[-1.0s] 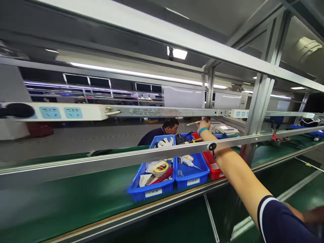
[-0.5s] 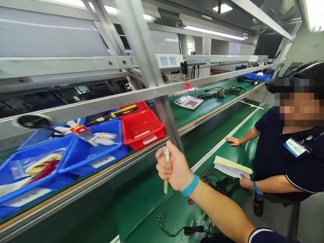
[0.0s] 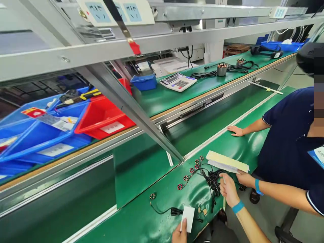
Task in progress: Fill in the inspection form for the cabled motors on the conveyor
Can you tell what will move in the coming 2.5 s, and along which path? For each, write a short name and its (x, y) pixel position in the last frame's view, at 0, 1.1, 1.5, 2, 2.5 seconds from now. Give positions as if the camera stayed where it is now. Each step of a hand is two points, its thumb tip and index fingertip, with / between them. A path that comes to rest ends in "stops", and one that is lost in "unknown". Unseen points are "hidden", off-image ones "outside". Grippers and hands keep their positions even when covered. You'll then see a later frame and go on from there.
pale green pen: (224, 196) (217, 166) (193, 183) (182, 204) (183, 225)
stack of paper inspection forms: (227, 163) (212, 181) (191, 206) (163, 237) (159, 240)
small white card: (188, 219) (185, 223) (159, 232) outside (142, 229)
left hand: (187, 214)/(187, 220) (183, 227)/(190, 219) (168, 240)/(178, 222) (121, 242)/outside (139, 234)/(146, 233)
right hand: (223, 174)/(219, 177) (213, 169)/(217, 170) (188, 188)/(194, 187) (172, 207)/(180, 207) (173, 219)/(180, 214)

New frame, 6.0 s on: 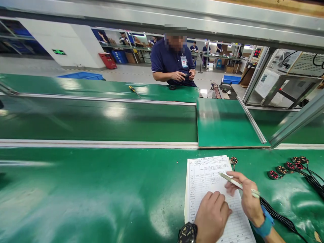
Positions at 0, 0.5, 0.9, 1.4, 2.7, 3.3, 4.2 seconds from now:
pale green pen: (239, 185) (231, 186) (227, 188) (229, 187) stops
right hand: (242, 179)/(226, 175) (222, 175)/(216, 174) (209, 179)/(213, 189) (211, 176)/(218, 186) (215, 177)/(222, 190) stops

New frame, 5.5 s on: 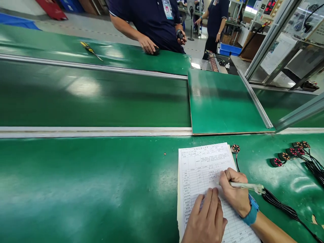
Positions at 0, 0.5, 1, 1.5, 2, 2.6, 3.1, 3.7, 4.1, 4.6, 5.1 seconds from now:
right hand: (221, 171)/(230, 187) (217, 171)/(225, 184) (218, 170)/(227, 185) (221, 170)/(230, 185) (222, 170)/(230, 185) (222, 170)/(230, 185) (225, 169)/(232, 184) (220, 171)/(221, 176) (217, 175)/(218, 181) (218, 173)/(224, 187) (214, 175)/(224, 190)

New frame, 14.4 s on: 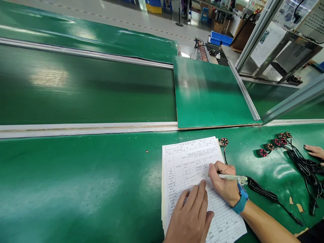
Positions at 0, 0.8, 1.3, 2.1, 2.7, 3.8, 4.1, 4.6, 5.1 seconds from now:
pale green pen: (229, 177) (228, 176) (231, 178) (230, 176) (236, 178) (223, 183) (220, 182) (220, 183) (223, 181)
right hand: (210, 164)/(217, 180) (211, 164)/(220, 178) (211, 165)/(219, 180) (215, 163)/(221, 178) (217, 163)/(220, 179) (202, 171)/(212, 185) (201, 171)/(211, 184) (201, 171)/(212, 186) (204, 170)/(214, 185)

